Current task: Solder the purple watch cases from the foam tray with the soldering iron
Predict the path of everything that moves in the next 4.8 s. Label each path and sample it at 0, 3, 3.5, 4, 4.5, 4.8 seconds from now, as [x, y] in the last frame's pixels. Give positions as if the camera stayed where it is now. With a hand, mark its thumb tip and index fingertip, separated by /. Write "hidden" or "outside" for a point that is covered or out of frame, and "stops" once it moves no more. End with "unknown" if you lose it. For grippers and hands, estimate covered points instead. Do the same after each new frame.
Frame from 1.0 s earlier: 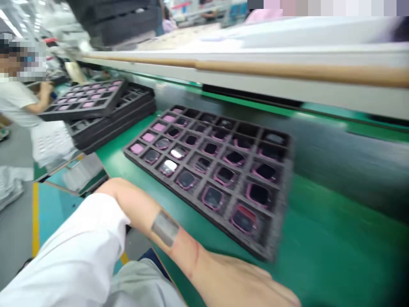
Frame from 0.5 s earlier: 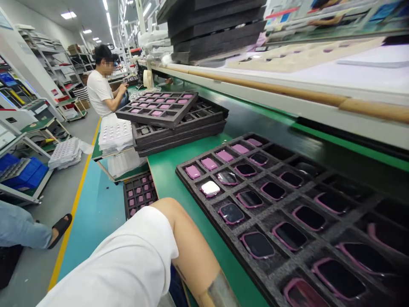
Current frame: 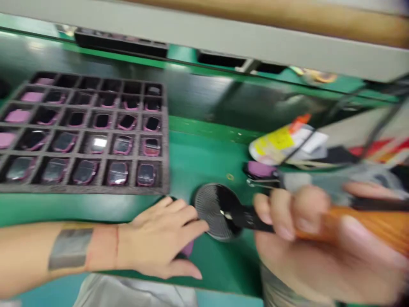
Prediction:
orange-handled soldering iron: [332, 224] [322, 243] [307, 235] [297, 255] [288, 274] [277, 275]
purple watch case: [187, 247] [189, 254] [186, 245] [190, 239] stops
left hand: [209, 285]/[204, 228] [180, 264]/[181, 267] [187, 247]/[196, 246] [184, 248]/[197, 243] [188, 247]/[192, 245] [189, 249]/[187, 247]
right hand: [352, 221]/[367, 194] [293, 231]/[316, 220] [268, 221]/[284, 213] unknown

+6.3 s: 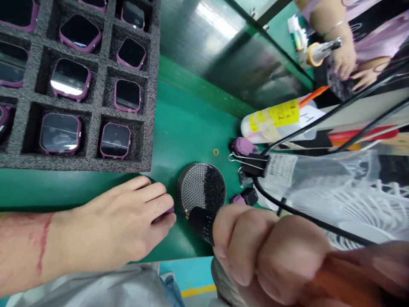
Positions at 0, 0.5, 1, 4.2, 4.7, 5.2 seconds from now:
purple watch case: [164, 213] [165, 215] [165, 215] outside hidden hidden
left hand: [162, 223]/[170, 216] [166, 221]/[166, 219] [164, 222]/[161, 219] outside outside unknown

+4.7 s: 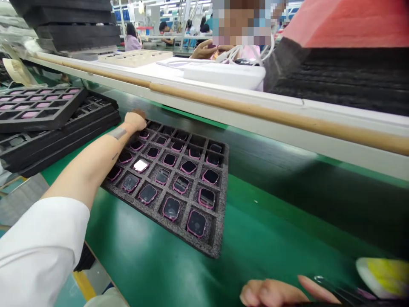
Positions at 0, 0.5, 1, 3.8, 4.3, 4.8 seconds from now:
purple watch case: hidden [173, 141] outside outside outside outside
left hand: [156, 121]/[152, 115] [191, 157]/[190, 151] outside outside outside outside

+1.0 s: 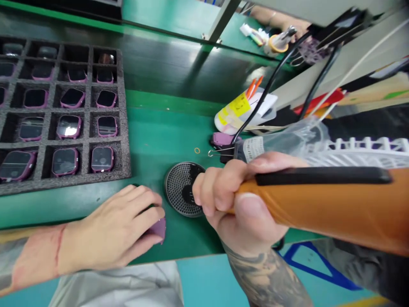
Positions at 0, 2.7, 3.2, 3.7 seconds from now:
purple watch case: [157, 229] [165, 216] [163, 219] [162, 221]
left hand: [159, 227]/[161, 221] [161, 223]/[153, 226] [162, 222]/[153, 226] [155, 227]/[160, 225]

